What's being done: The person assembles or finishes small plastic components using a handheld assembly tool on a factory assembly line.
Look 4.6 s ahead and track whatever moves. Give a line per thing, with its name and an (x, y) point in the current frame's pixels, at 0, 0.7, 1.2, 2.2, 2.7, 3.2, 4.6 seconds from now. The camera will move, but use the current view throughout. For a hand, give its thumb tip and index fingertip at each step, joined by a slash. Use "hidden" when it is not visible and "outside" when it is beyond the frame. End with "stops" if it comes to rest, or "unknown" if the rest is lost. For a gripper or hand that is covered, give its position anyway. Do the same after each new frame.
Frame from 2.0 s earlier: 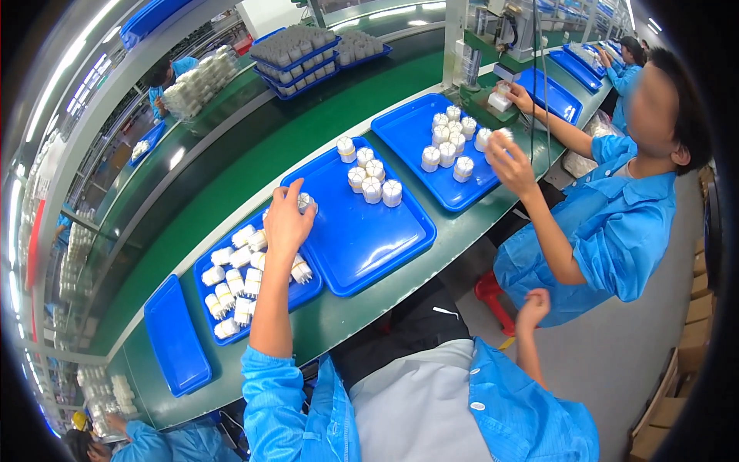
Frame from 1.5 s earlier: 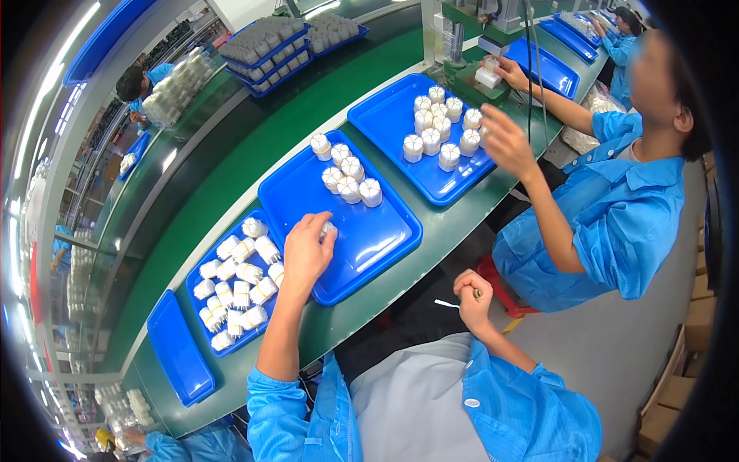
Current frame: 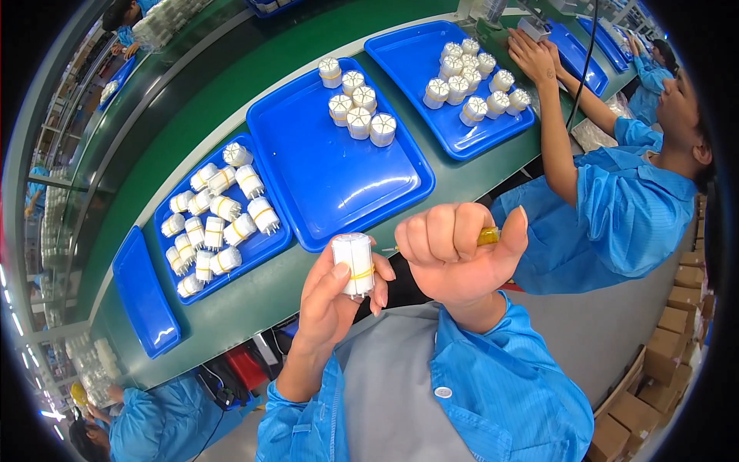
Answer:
yellow-handled pick tool: (468, 239) (468, 255) (433, 218) (470, 232) (471, 232) (467, 233) (451, 200)
banded bundle of white plastic parts: (353, 266) (363, 275) (363, 268) (354, 266) (352, 272) (349, 273) (224, 154)
left hand: (341, 263)/(368, 238) (384, 291)/(381, 258) (382, 275)/(379, 253) (343, 265)/(368, 225) (345, 289)/(363, 235) (331, 270)/(359, 229) (224, 157)/(222, 140)
right hand: (528, 205)/(472, 259) (531, 222)/(465, 275) (472, 165)/(438, 233) (517, 194)/(473, 249) (521, 195)/(473, 245) (513, 195)/(470, 248) (473, 170)/(458, 206)

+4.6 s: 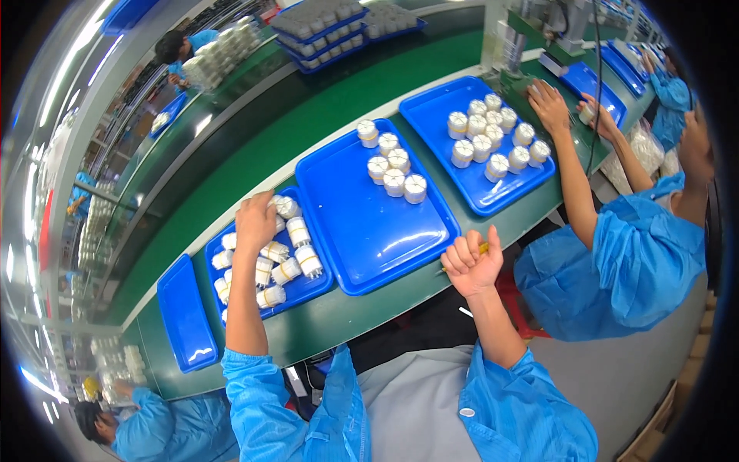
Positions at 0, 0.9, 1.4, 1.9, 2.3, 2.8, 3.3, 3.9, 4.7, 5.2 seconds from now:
yellow-handled pick tool: (473, 253) (469, 252) (470, 249) (469, 249) (453, 260) (465, 269) (485, 287) (461, 268) (483, 282) (463, 267)
banded bundle of white plastic parts: (415, 188) (415, 188) (413, 194) (386, 241) (396, 251) (390, 285) (403, 298) stops
left hand: (272, 206)/(271, 191) (288, 178)/(282, 156) (416, 200)/(420, 179) (392, 237)/(395, 231) (387, 249)/(388, 238) (408, 290)/(398, 262) (424, 302)/(416, 279) stops
right hand: (494, 224)/(480, 258) (482, 224)/(473, 257) (480, 223)/(472, 256) (480, 224)/(472, 257) (432, 259)/(426, 239) (465, 257)/(449, 275) (522, 264)/(484, 303) (480, 232)/(464, 276) (515, 258)/(483, 298) (480, 231)/(467, 278)

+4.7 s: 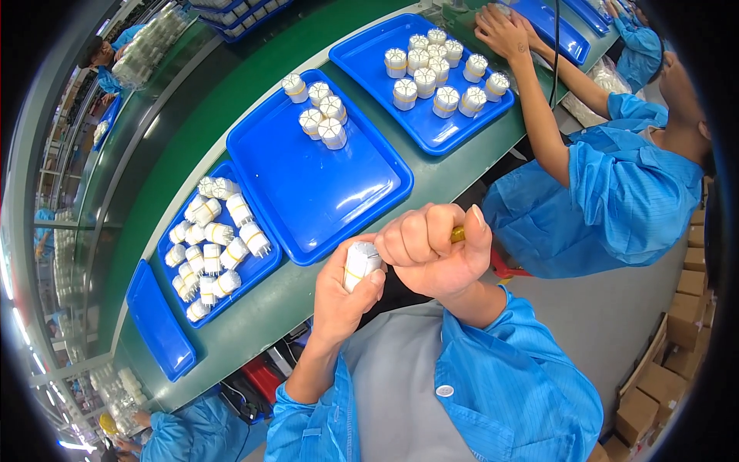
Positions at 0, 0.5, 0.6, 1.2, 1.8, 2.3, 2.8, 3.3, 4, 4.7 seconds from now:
yellow-handled pick tool: (446, 237) (420, 220) (428, 212) (440, 239) (441, 234) (448, 247) (433, 249) (450, 240) (446, 216) (425, 244)
left hand: (382, 273)/(377, 240) (382, 265)/(375, 238) (380, 265)/(377, 237) (375, 271)/(373, 239) (346, 271)/(357, 232) (365, 272)/(364, 234) (383, 272)/(365, 236) (364, 268)/(366, 232) (358, 264)/(371, 230) (375, 269)/(369, 236)
right hand: (482, 205)/(448, 255) (435, 175)/(428, 233) (435, 170)/(430, 228) (473, 205)/(442, 256) (478, 201)/(446, 250) (489, 219)/(450, 265) (464, 215)/(437, 261) (490, 203)/(455, 255) (468, 169)/(447, 226) (453, 203)/(431, 254)

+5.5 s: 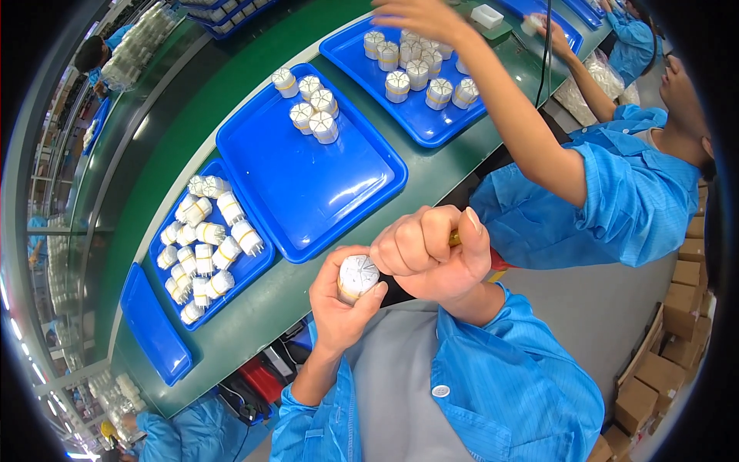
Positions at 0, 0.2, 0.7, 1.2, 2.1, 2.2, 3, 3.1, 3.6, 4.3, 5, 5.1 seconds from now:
yellow-handled pick tool: (445, 241) (442, 243) (426, 211) (437, 199) (434, 188) (435, 187) (388, 222) (377, 232) (435, 255) (427, 235) (416, 250) (413, 250)
banded bundle of white plastic parts: (358, 278) (358, 279) (314, 264) (197, 214) hidden hidden (205, 218) stops
banded bundle of white plastic parts: (323, 128) (323, 128) (323, 128) (323, 128) (315, 170) (314, 179) (335, 234) (328, 252) (335, 271) (339, 267) (340, 276) (341, 276)
left hand: (382, 285)/(366, 253) (383, 285)/(367, 254) (338, 267)/(322, 235) (218, 210)/(199, 201) (311, 172)/(312, 153) (310, 178)/(313, 164) (335, 242)/(318, 206) (343, 256)/(316, 213) (368, 272)/(352, 247) (357, 271)/(356, 243) (367, 276)/(357, 250) (364, 275)/(355, 250)
right hand: (477, 206)/(448, 261) (475, 209)/(445, 263) (456, 166)/(438, 219) (448, 167)/(440, 204) (427, 167)/(426, 202) (427, 167)/(426, 201) (350, 240)/(341, 204) (340, 256)/(332, 225) (499, 223)/(439, 273) (472, 189)/(435, 250) (445, 215)/(421, 264) (438, 212)/(418, 262)

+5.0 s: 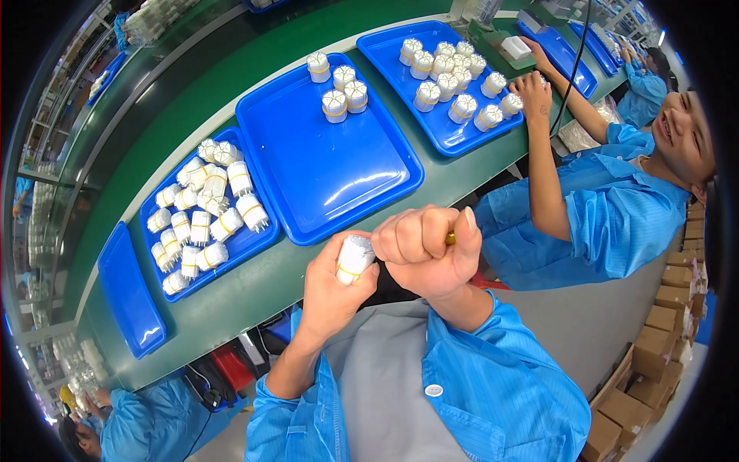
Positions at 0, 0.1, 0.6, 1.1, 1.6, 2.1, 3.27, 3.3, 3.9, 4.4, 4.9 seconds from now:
yellow-handled pick tool: (441, 240) (437, 241) (454, 225) (442, 240) (432, 220) (455, 233) (449, 230) (446, 231) (452, 224) (455, 233) (438, 251)
left hand: (376, 266)/(370, 239) (373, 265)/(367, 239) (371, 258)/(358, 236) (376, 263)/(359, 239) (375, 259)/(358, 235) (362, 259)/(357, 225) (358, 260)/(366, 227) (360, 263)/(368, 229) (346, 260)/(362, 225) (356, 278)/(365, 233) (382, 286)/(368, 245)
right hand: (475, 211)/(441, 256) (468, 207)/(437, 254) (493, 190)/(455, 240) (475, 213)/(443, 257) (453, 179)/(434, 232) (483, 194)/(457, 245) (482, 191)/(453, 242) (481, 194)/(450, 245) (478, 189)/(459, 236) (485, 202)/(460, 248) (470, 215)/(448, 263)

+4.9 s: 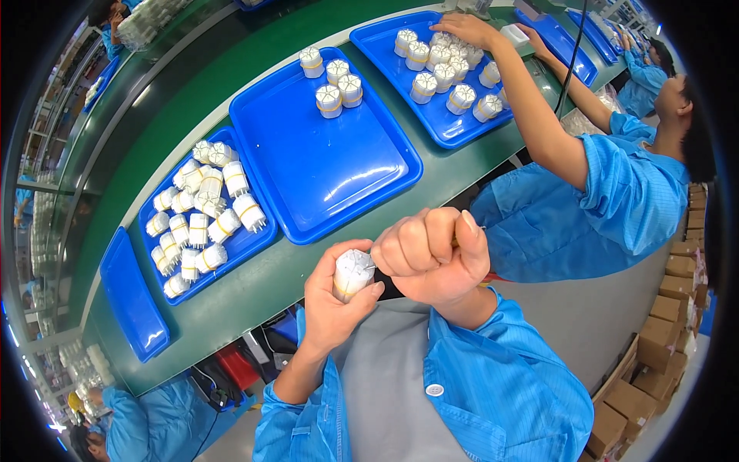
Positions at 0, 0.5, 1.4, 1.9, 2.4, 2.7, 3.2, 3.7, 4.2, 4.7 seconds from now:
yellow-handled pick tool: (436, 251) (437, 235) (445, 229) hidden hidden hidden (465, 189) (454, 192) (421, 211) (480, 256)
banded bundle of white plastic parts: (353, 274) (356, 277) (357, 276) (356, 272) (133, 224) (149, 214) (144, 220) stops
banded bundle of white plastic parts: (329, 100) (329, 100) (329, 100) (329, 100) (329, 100) (329, 100) (329, 100) (335, 157) (368, 197) (360, 250)
left hand: (382, 285)/(366, 244) (378, 274)/(366, 249) (378, 276)/(366, 253) (375, 275)/(364, 249) (142, 219)/(126, 207) (149, 212)/(144, 202) (334, 115)/(315, 81) (344, 157)/(336, 141) (353, 196)/(352, 179) (376, 254)/(364, 221)
right hand: (470, 212)/(448, 262) (418, 210)/(423, 258) (447, 194)/(439, 246) (409, 202)/(411, 245) (458, 166)/(456, 196) (462, 168)/(459, 198) (453, 168)/(449, 198) (440, 173)/(438, 200) (382, 219)/(381, 175) (502, 256)/(467, 267)

